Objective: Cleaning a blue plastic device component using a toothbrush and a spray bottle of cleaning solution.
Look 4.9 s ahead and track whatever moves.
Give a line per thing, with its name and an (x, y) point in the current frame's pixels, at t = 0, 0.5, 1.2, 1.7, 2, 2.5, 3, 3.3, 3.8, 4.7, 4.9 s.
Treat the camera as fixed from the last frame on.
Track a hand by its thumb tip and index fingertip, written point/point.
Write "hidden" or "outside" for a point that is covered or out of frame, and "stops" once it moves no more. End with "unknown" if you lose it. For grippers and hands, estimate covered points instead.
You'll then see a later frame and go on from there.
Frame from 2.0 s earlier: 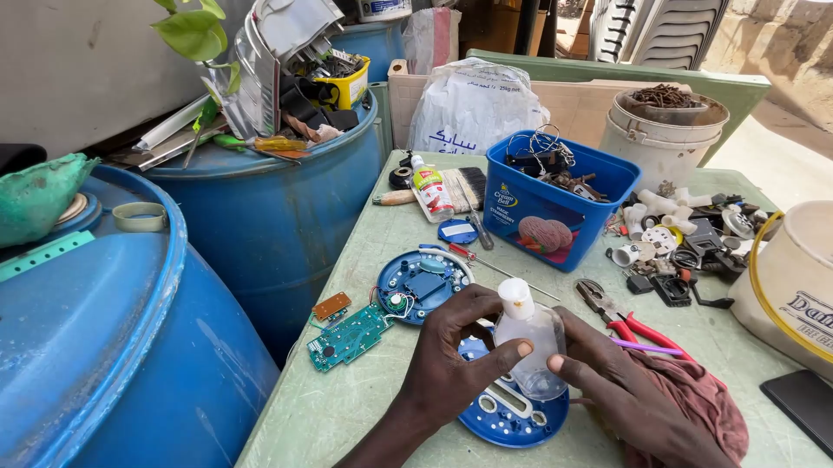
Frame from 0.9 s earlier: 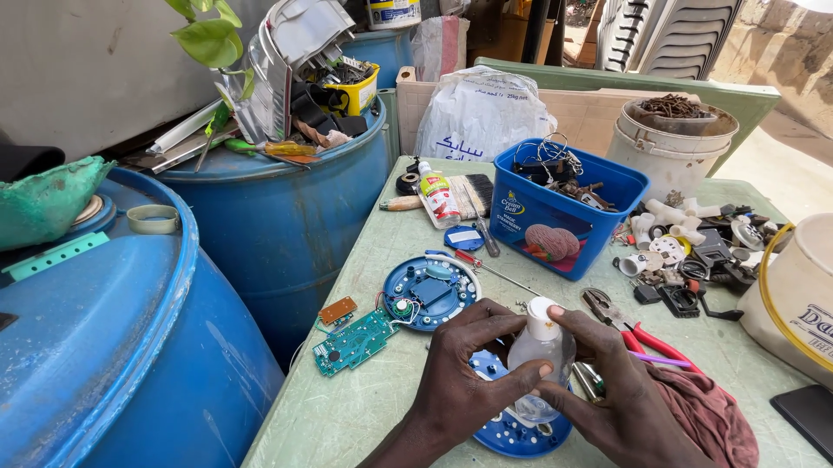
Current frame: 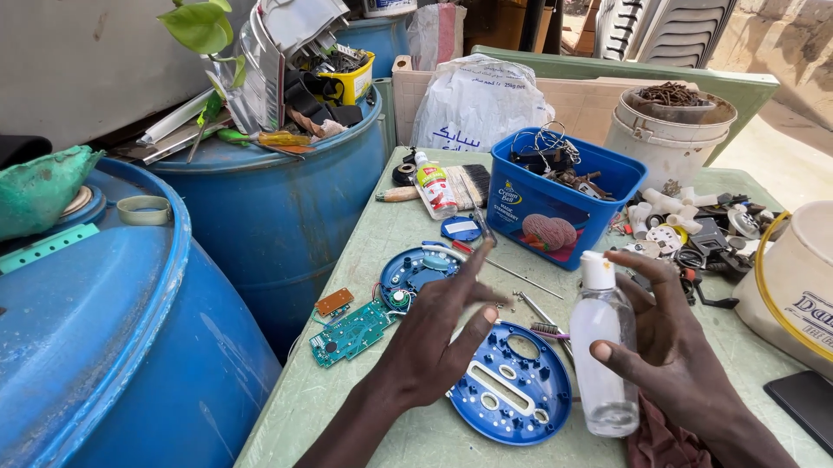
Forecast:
clear bottle with white cap: (604, 348) (615, 382) (585, 349) (576, 326) (571, 325) (574, 320) (577, 320) (582, 314) (580, 315) (656, 376) (668, 378)
left hand: (493, 309)/(490, 239) (488, 323)/(487, 261) (459, 320)/(482, 288) (456, 317)/(480, 289) (458, 316)/(479, 290) (459, 319)/(478, 289) stops
right hand: (595, 345)/(609, 257) (579, 378)/(546, 288) (536, 327)/(525, 315) (524, 320)/(519, 302) (515, 320)/(513, 309) (524, 313)/(515, 304) (524, 316)/(518, 309) (529, 307)/(519, 294) (530, 312)/(515, 296) (599, 359)/(574, 345) (609, 365)/(583, 348)

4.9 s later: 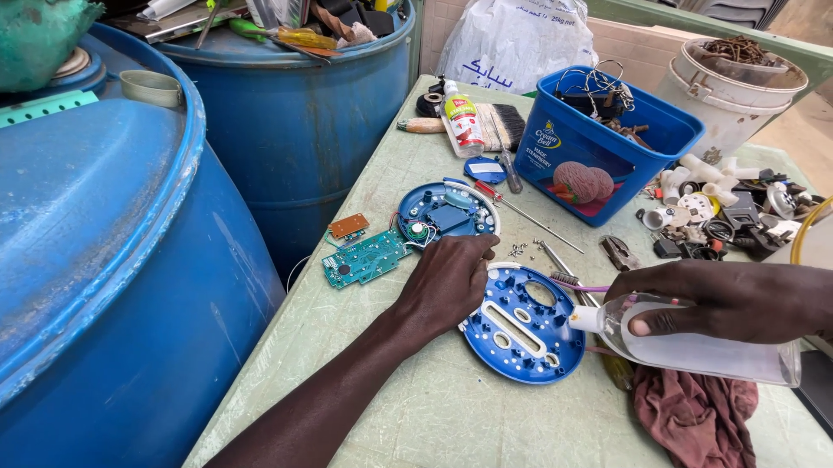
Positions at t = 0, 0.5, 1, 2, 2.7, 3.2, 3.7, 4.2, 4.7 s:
clear bottle with white cap: (690, 341) (698, 334) (651, 374) (613, 336) (511, 137) (423, 118) (429, 122) stops
round blue plastic cover with slot: (522, 325) (523, 324) (519, 321) (520, 323) (524, 313) (513, 293) (519, 293) (521, 323) (523, 331)
purple toothbrush: (596, 289) (596, 289) (596, 289) (596, 289) (596, 289) (596, 289) (596, 289) (596, 289) (626, 287)
right hand: (633, 321)/(602, 303) (647, 312)/(614, 295) (599, 353)/(566, 327) (608, 330)/(567, 296) (500, 130)/(513, 47) (414, 117)/(421, 57) (429, 120)/(450, 67) (568, 188)/(556, 178) (622, 295)/(617, 288)

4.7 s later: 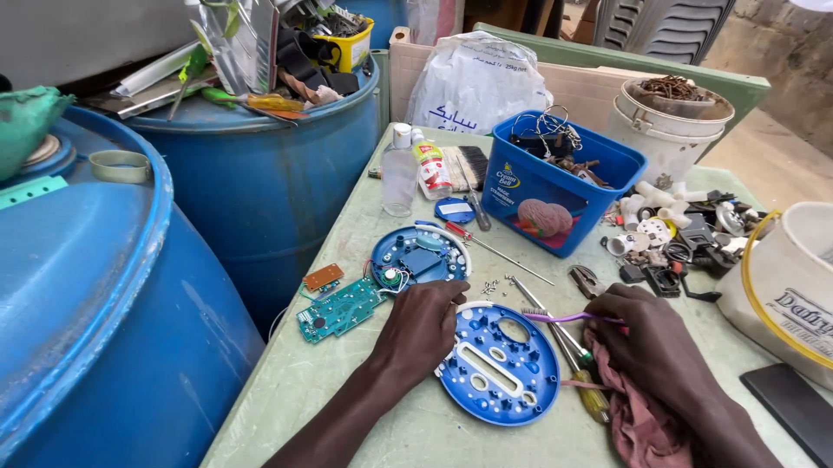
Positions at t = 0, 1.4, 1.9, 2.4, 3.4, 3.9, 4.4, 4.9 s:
purple toothbrush: (584, 316) (567, 455) (520, 441) (528, 450) (516, 453) (474, 410) (477, 425) (544, 446)
left hand: (448, 308)/(469, 281) (478, 303)/(481, 298) (480, 305)/(483, 299) (475, 305)/(477, 298) stops
right hand: (589, 321)/(584, 314) outside/(585, 441) outside/(529, 442) outside/(520, 439) outside/(505, 428) (492, 465)/(478, 415) outside/(484, 424) outside/(548, 450)

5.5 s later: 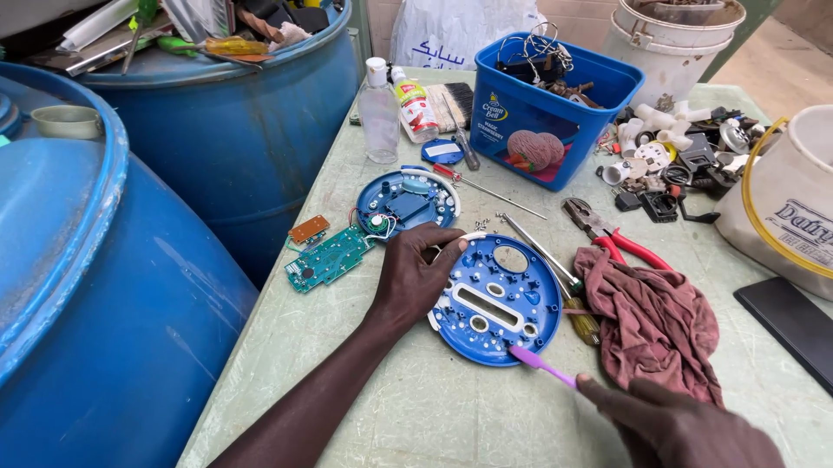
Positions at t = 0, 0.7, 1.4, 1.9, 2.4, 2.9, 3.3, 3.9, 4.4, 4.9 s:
purple toothbrush: (568, 378) (574, 372) (525, 337) (544, 348) (524, 343) (561, 332) (503, 317) (503, 307) (506, 300) (506, 309)
right hand: (616, 418)/(576, 370) (624, 396)/(582, 369) (563, 376)/(531, 342) (576, 381)/(542, 344) (574, 376)/(534, 342) (609, 369)/(569, 328) (545, 346)/(510, 322) (534, 338)/(498, 304) (536, 338)/(504, 305) (535, 340)/(508, 308)

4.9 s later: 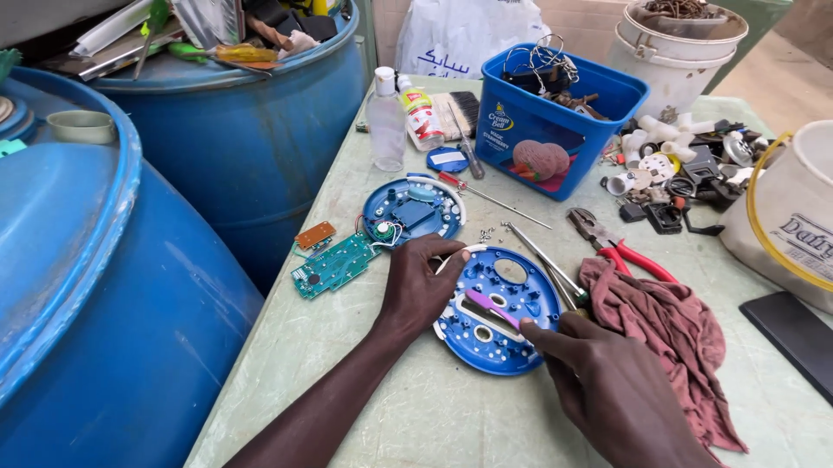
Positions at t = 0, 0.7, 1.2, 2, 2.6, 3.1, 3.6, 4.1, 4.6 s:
round blue plastic cover with slot: (497, 311) (498, 314) (501, 312) (500, 303) (499, 304) (504, 312) (502, 275) (438, 337) (440, 343)
purple toothbrush: (515, 322) (537, 345) (563, 352) (558, 336) (610, 343) (578, 286) (588, 247) (568, 396) (513, 377)
left hand: (471, 254)/(476, 250) (468, 255)/(472, 249) (471, 256)/(475, 249) (466, 251)/(471, 247) (470, 247)/(473, 240) (484, 235)/(489, 232) (419, 251)/(490, 224) (339, 341)/(411, 267) (341, 345)/(413, 273)
right hand: (545, 354)/(517, 321) (577, 380)/(544, 346) (600, 388)/(561, 351) (604, 383)/(563, 349) (635, 375)/(608, 342) (566, 303)/(558, 312) (566, 268)/(571, 289) (602, 436)/(583, 396) (548, 442)/(526, 391)

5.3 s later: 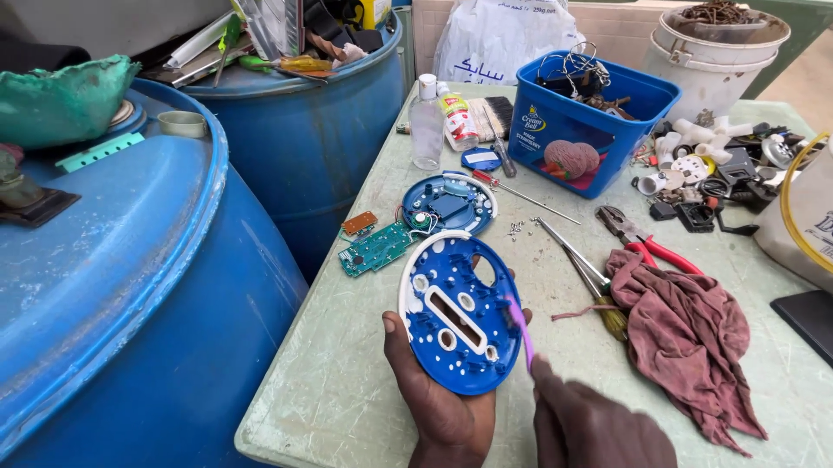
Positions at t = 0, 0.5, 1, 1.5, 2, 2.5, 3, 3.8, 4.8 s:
round blue plastic cover with slot: (459, 312) (448, 308) (443, 309) (439, 304) (448, 302) (478, 315) (456, 306) (465, 312) (472, 312)
purple toothbrush: (528, 351) (538, 341) (527, 368) (517, 393) (529, 369) (530, 368) (529, 373) (481, 372) (480, 362)
left hand: (382, 319)/(436, 264) (368, 302)/(418, 261) (371, 303)/(418, 257) (363, 295)/(416, 250) (369, 274)/(451, 239) (406, 271)/(471, 258) (376, 275)/(456, 245) (383, 285)/(455, 247) (392, 287)/(475, 260)
right hand: (532, 402)/(528, 357) (561, 389)/(532, 356) unknown

